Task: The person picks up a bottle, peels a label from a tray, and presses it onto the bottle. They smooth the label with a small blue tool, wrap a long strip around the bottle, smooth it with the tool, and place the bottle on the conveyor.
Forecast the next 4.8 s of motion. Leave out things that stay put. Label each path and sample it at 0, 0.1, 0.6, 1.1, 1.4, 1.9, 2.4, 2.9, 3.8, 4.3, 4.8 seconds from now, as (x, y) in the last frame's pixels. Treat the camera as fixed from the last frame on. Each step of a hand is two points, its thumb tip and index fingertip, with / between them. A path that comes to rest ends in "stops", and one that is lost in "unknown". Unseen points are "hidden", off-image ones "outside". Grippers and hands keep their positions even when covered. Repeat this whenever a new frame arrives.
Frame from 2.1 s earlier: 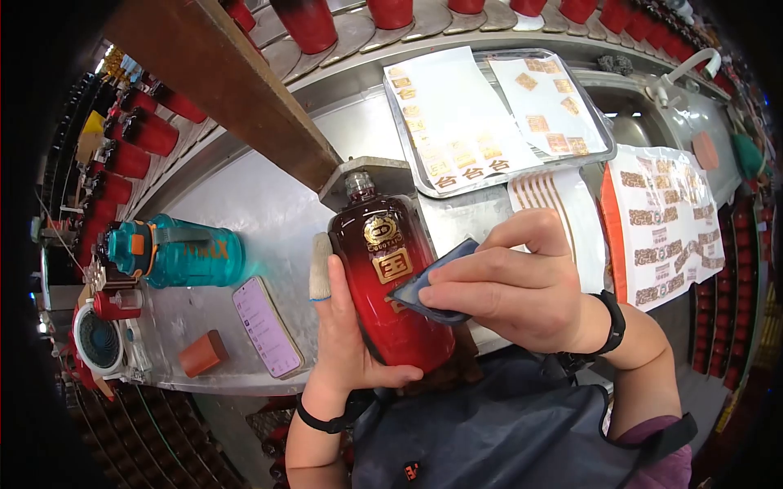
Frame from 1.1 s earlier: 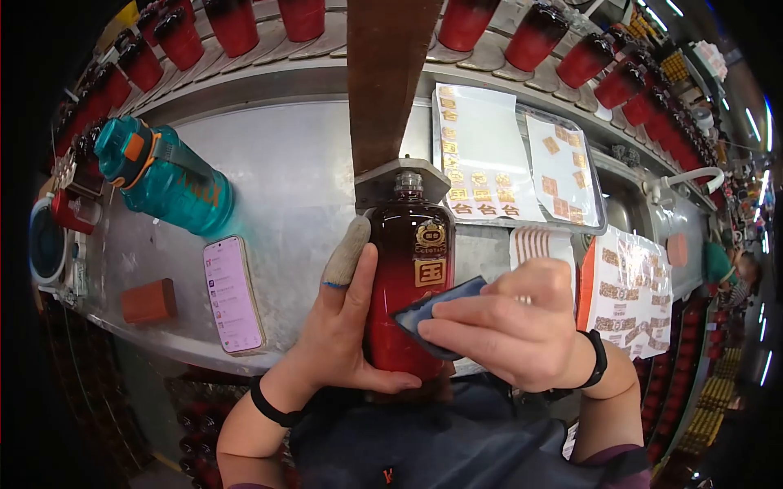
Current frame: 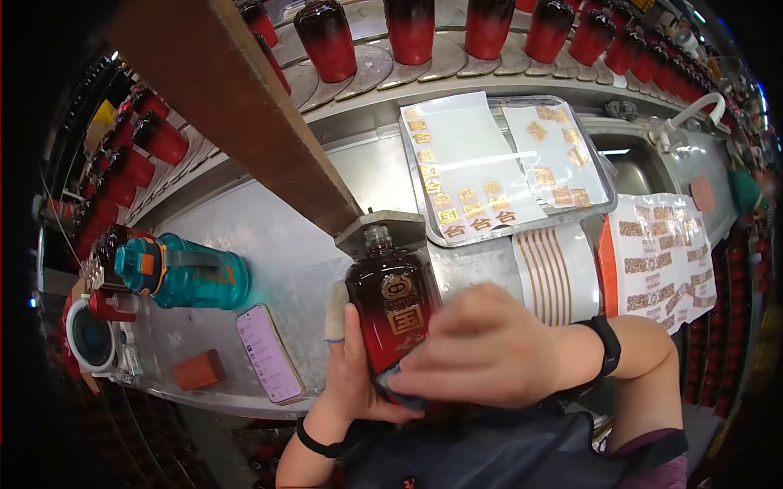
red and black bottle with gold characters: (394, 318) (398, 324) (398, 325) (399, 328) (398, 331) (396, 335) (395, 334) (397, 332) (405, 331) (409, 329) (415, 324)
small blue squeegee: (401, 384) (436, 303) (448, 281) (431, 310) (465, 296) (430, 314) (417, 312) (414, 347) (584, 284) (508, 307) (548, 327)
right hand: (440, 379)/(417, 368) (433, 315)/(422, 292) (448, 283)/(448, 256) (441, 327)/(427, 303) (460, 311)/(458, 284) (429, 325)/(425, 303) (412, 331)/(408, 310) (443, 342)/(416, 334) (585, 283)/(583, 246) (494, 312)/(511, 285) (557, 308)/(548, 292)

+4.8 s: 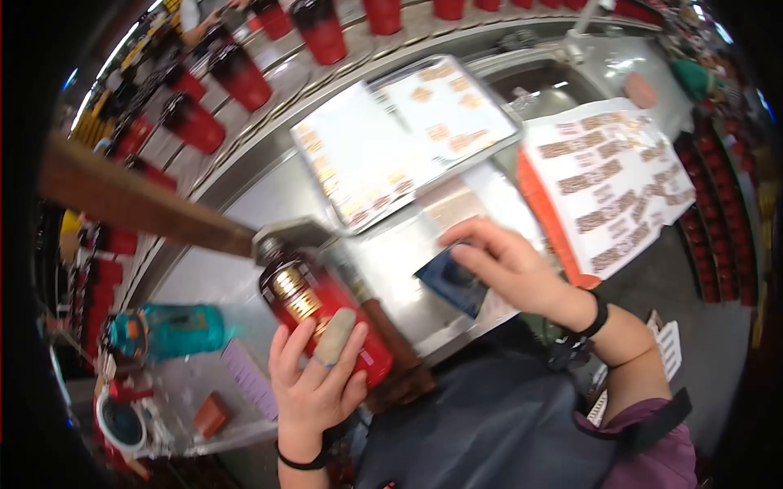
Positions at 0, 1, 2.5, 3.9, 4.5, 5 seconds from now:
small blue squeegee: (455, 279) (369, 313) (350, 305) (351, 313) stops
left hand: (365, 369)/(354, 331) (383, 375)/(290, 339) unknown
right hand: (455, 257)/(444, 244) (368, 317)/(356, 281) (345, 300)/(326, 282) (346, 311)/(331, 289) (344, 312)/(328, 291) (347, 308)/(332, 286)

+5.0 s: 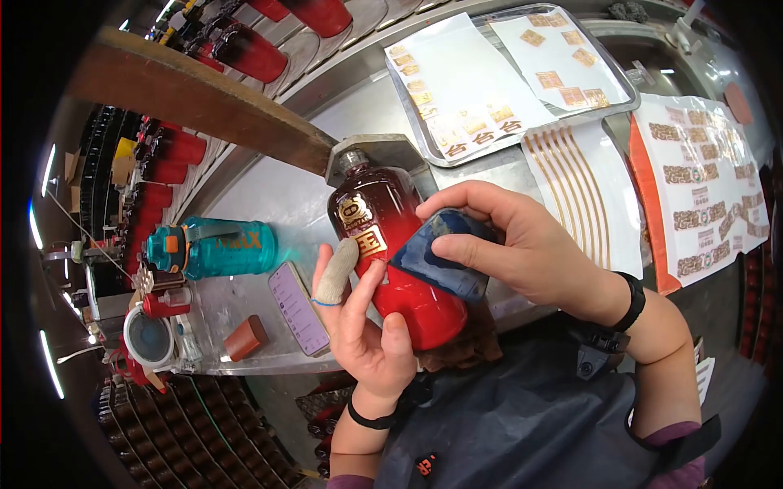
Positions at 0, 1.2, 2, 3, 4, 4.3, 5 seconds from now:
red and black bottle with gold characters: (394, 254) (397, 253) (395, 255) (399, 253) (391, 252) (383, 255) (366, 259)
small blue squeegee: (443, 254) (442, 248) (445, 252) (444, 252) (486, 306) (488, 289) (491, 253)
left hand: (398, 311)/(378, 263) (386, 307)/(372, 262) (400, 307)/(378, 265) (400, 307)/(376, 263) (404, 306)/(373, 268) (397, 299)/(364, 263) (391, 304)/(361, 271)
right hand: (440, 247)/(424, 217) (440, 232)/(420, 213) (441, 189)/(402, 208) (441, 193)/(409, 210) (437, 260)/(427, 243) (456, 271)/(408, 266) (439, 187)/(439, 201)

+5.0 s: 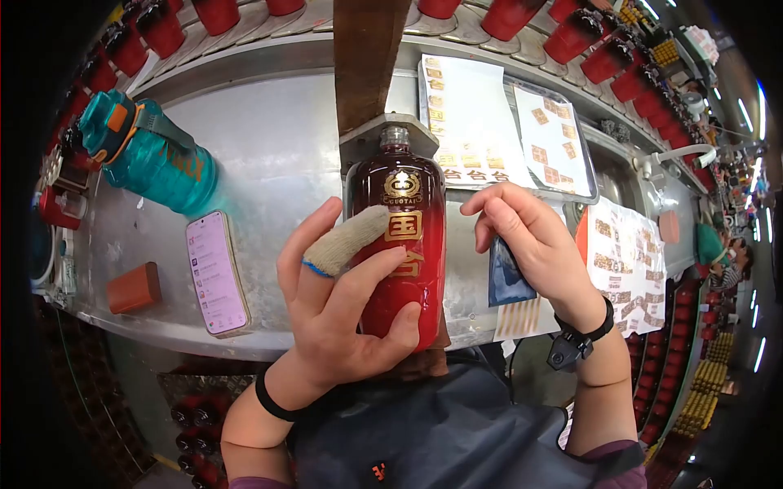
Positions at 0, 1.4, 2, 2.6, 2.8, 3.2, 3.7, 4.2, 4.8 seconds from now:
small blue squeegee: (508, 274) (469, 284) (467, 288) (476, 290) (469, 290) (505, 272) (474, 251) (463, 256) (469, 268)
right hand: (486, 204)/(469, 215) (463, 255)/(430, 253) (461, 258)/(429, 258) (469, 264)/(430, 257) (465, 265)/(433, 261) (488, 213)/(472, 205) (475, 242)/(467, 206) (465, 247)/(452, 210) (454, 245)/(473, 223)

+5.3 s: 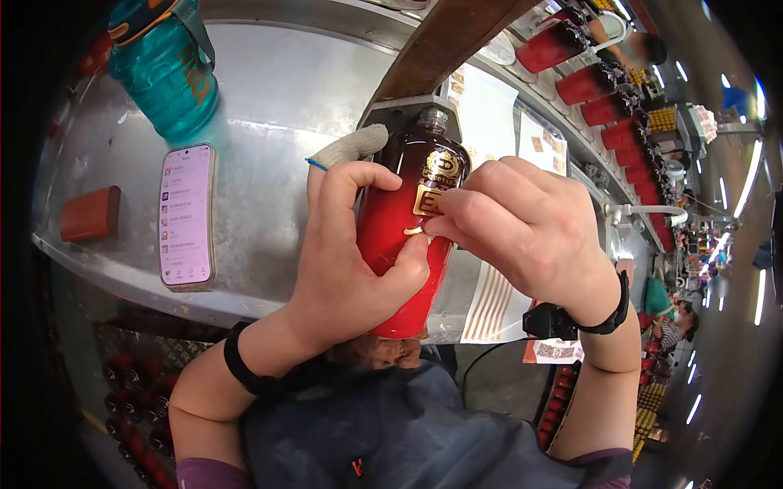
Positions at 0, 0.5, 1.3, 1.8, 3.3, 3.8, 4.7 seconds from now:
red and black bottle with gold characters: (407, 226) (409, 226) (413, 224) (411, 225) (411, 229) (409, 228) (423, 230)
small blue squeegee: hidden hidden (530, 209) (462, 162) (416, 192) (419, 188) (534, 200)
right hand: (450, 230)/(460, 206) (450, 224)/(460, 205) (507, 150)/(497, 163) (448, 183)/(431, 151) (401, 200)/(388, 191) (404, 206)/(386, 190) (523, 186)/(509, 171)

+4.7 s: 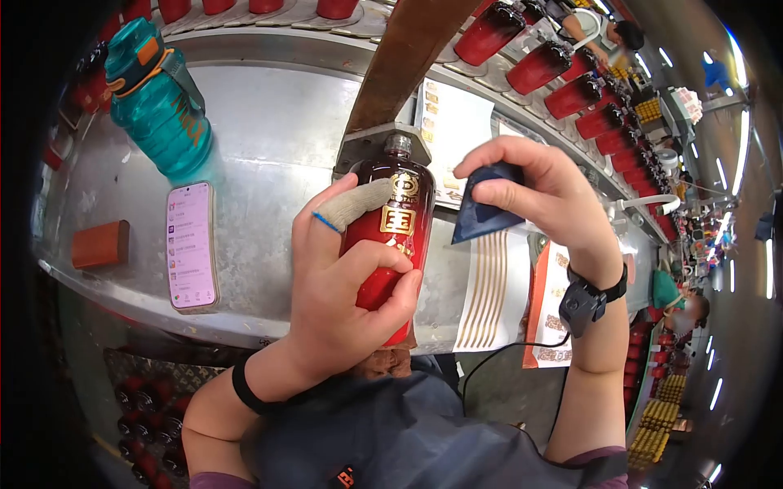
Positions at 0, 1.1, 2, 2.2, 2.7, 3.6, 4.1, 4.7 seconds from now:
red and black bottle with gold characters: (388, 242) (392, 234) (385, 239) (385, 239) (385, 236) (393, 254) (406, 259) (413, 253)
small blue squeegee: (488, 204) (537, 312) (418, 289) (424, 280) (444, 236) (624, 285) (622, 292) (620, 300)
left hand: (396, 275)/(395, 266) (398, 310)/(414, 264) (399, 357)/(346, 207) (399, 355)/(347, 206) (401, 351)/(353, 212) (397, 349)/(352, 220) (403, 354)/(387, 260) (416, 363)/(388, 253)
right hand: (474, 192)/(462, 180) (543, 281)/(526, 270) (440, 319)/(416, 284) (442, 326)/(413, 286) (432, 261)/(433, 230) (636, 259)/(622, 265) (586, 234)/(586, 225) (612, 282)/(612, 284)

